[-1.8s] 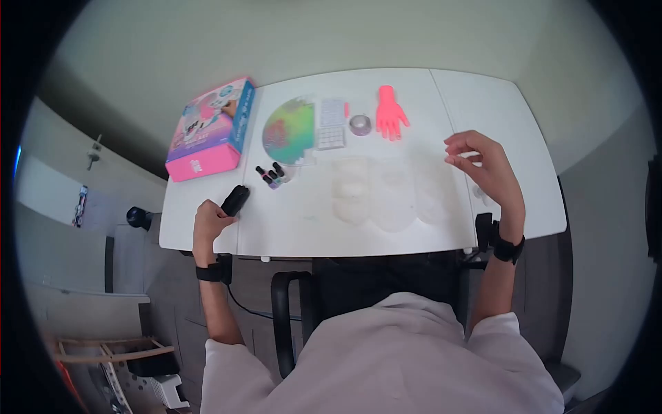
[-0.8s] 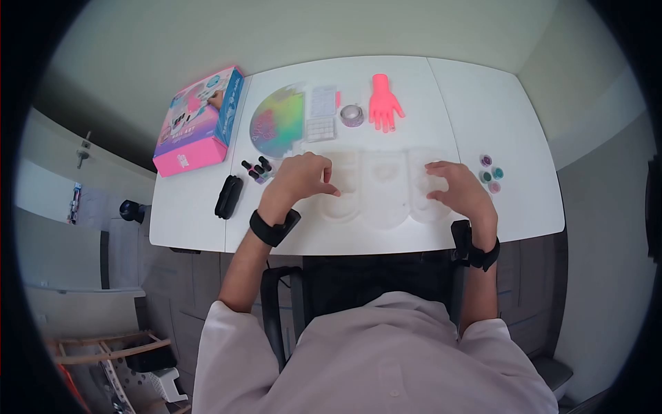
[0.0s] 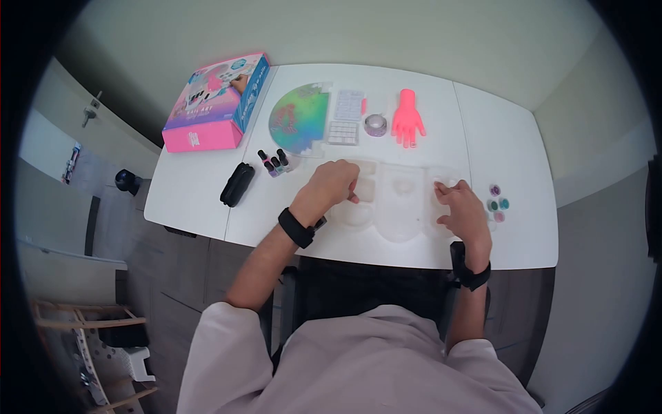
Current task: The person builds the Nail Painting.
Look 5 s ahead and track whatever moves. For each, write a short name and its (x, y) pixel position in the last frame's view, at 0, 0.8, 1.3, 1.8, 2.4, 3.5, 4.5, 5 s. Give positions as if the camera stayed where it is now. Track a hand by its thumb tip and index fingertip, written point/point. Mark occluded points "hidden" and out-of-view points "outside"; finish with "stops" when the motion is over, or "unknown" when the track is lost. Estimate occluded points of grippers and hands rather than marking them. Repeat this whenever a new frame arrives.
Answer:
left hand: (352, 196)/(345, 185) (353, 190)/(348, 187) (349, 195)/(347, 187) (352, 194)/(347, 186) (325, 124)/(313, 105) (304, 117)/(284, 110) (311, 121)/(299, 105) (301, 113)/(286, 101)
right hand: (442, 218)/(436, 188) (440, 215)/(437, 188) (440, 206)/(439, 185) (437, 208)/(438, 188) (436, 215)/(437, 187) (448, 196)/(442, 186) (458, 187)/(449, 179) (457, 187)/(447, 178)

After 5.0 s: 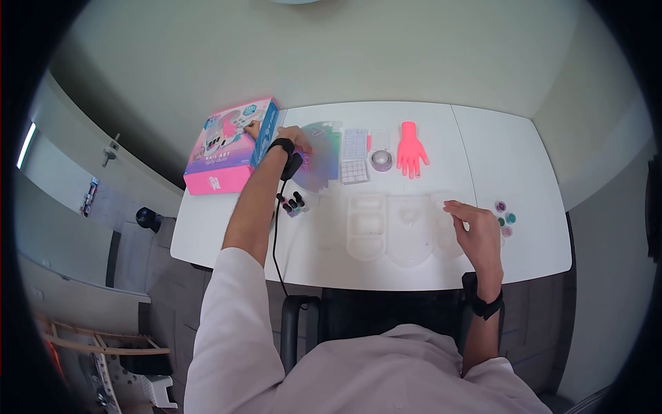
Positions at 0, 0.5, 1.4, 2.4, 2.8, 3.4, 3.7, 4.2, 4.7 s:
holographic semicircular panel: (317, 156) (324, 115) (422, 171) (411, 181) (413, 182) (423, 181) (425, 180) stops
pink practice hand: (411, 150) (411, 150) (411, 150) (411, 150) (411, 150) (411, 150) (409, 146) (373, 153) (336, 175)
small clear nail tip pack: (354, 171) (354, 171) (354, 171) (354, 171) (354, 171) (354, 171) (354, 171) (338, 176) (322, 200)
round lilac container: (382, 160) (382, 160) (382, 160) (382, 160) (382, 160) (382, 160) (375, 161) (345, 169) (313, 177)
left hand: (312, 154)/(297, 143) (314, 86)/(318, 73) (385, 161)/(389, 150) (373, 182)/(375, 175) (377, 181)/(375, 175) (390, 156)/(400, 132) (388, 165)/(416, 149) (354, 162)/(380, 143) (326, 171)/(344, 161)
right hand: (457, 212)/(447, 205) (485, 194)/(479, 177) (462, 166)/(459, 155) (456, 181)/(445, 170) (456, 182)/(449, 173) (469, 185)/(467, 180) (477, 189)/(471, 181) stops

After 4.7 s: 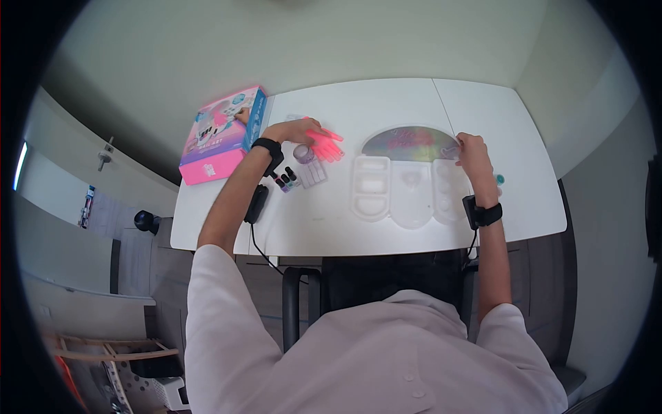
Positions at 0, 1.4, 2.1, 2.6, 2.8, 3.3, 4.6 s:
pink practice hand: (323, 144) (318, 128) (409, 191) (417, 182) (415, 181) (412, 184) (404, 182)
left hand: (314, 146)/(331, 135) (327, 136)/(330, 121) (407, 198)/(428, 158) (411, 169)/(420, 143) (409, 167)/(417, 144) (406, 173)/(416, 153) (400, 180)/(410, 150)
right hand: (463, 145)/(458, 143) (453, 153)/(455, 130) (422, 188)/(421, 163) (428, 179)/(427, 176) (428, 180)/(426, 177) (424, 184)/(417, 174) (419, 189)/(413, 161)

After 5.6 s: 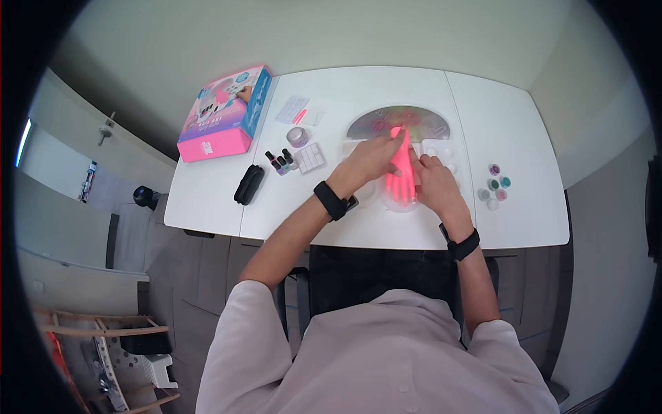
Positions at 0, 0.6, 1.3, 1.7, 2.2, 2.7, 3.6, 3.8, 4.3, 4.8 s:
large lilac nail tip pack: (292, 110) (292, 110) (292, 110) (292, 110) (292, 110) (292, 110) (291, 110) (283, 123) (274, 137) (279, 132)
left hand: (394, 171)/(404, 125) (397, 169)/(404, 129) (401, 167)/(404, 125) (398, 168)/(403, 125) (387, 154)/(393, 125) (337, 159)/(338, 142) (290, 128)/(291, 115) (282, 140)/(286, 126) (284, 130)/(289, 119) (268, 151)/(285, 114)
right hand: (418, 184)/(410, 145) (422, 176)/(408, 148) (422, 174)/(410, 146) (421, 177)/(409, 145) (429, 187)/(421, 146) (437, 186)/(433, 156) (433, 193)/(423, 165) (440, 196)/(429, 168) (443, 197)/(435, 169) (449, 195)/(439, 170)

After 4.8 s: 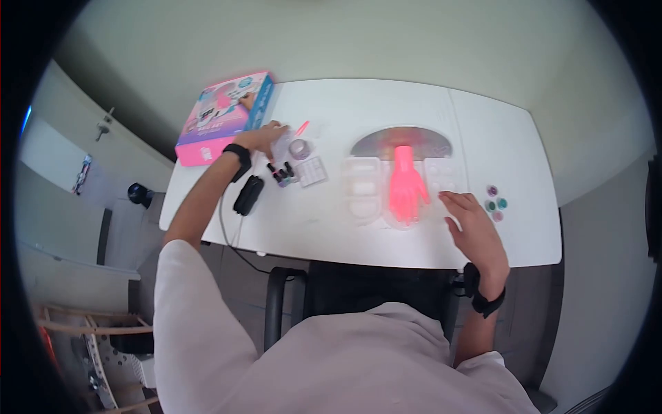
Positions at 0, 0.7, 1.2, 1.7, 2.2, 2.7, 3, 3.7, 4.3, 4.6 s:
large lilac nail tip pack: (280, 142) (302, 120) (361, 152) (362, 153) (366, 157) stops
small clear nail tip pack: (311, 171) (311, 171) (311, 171) (311, 171) (311, 171) (320, 176) (328, 154) (365, 147) stops
left hand: (268, 161)/(287, 123) (291, 116)/(295, 101) (354, 147)/(358, 136) (352, 141)/(352, 136) (330, 161)/(330, 142) (318, 183)/(319, 156) (331, 170)/(328, 139) (358, 157)/(358, 149) (356, 149)/(353, 146) (349, 148)/(349, 146)
right hand: (450, 219)/(442, 195) (453, 218)/(429, 199) (458, 221)/(432, 209) (451, 219)/(428, 209) (449, 217)/(429, 207) (449, 217)/(433, 207) (450, 216)/(436, 206) stops

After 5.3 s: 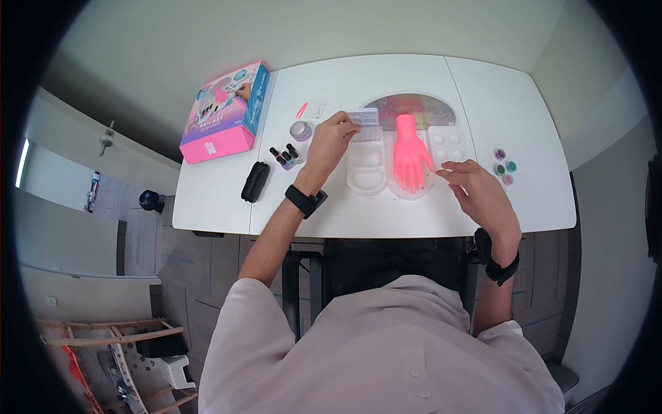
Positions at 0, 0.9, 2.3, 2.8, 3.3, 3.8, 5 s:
round lilac container: (301, 130) (301, 130) (301, 130) (301, 130) (301, 130) (301, 130) (364, 154)
small pink nail file: (302, 110) hidden hidden (376, 132) stops
left hand: (355, 130)/(358, 126) (318, 117)/(320, 109) (291, 107)/(293, 102) (371, 129)/(373, 129) (378, 133)/(378, 131) (376, 133)/(375, 133) (363, 162)/(365, 146)

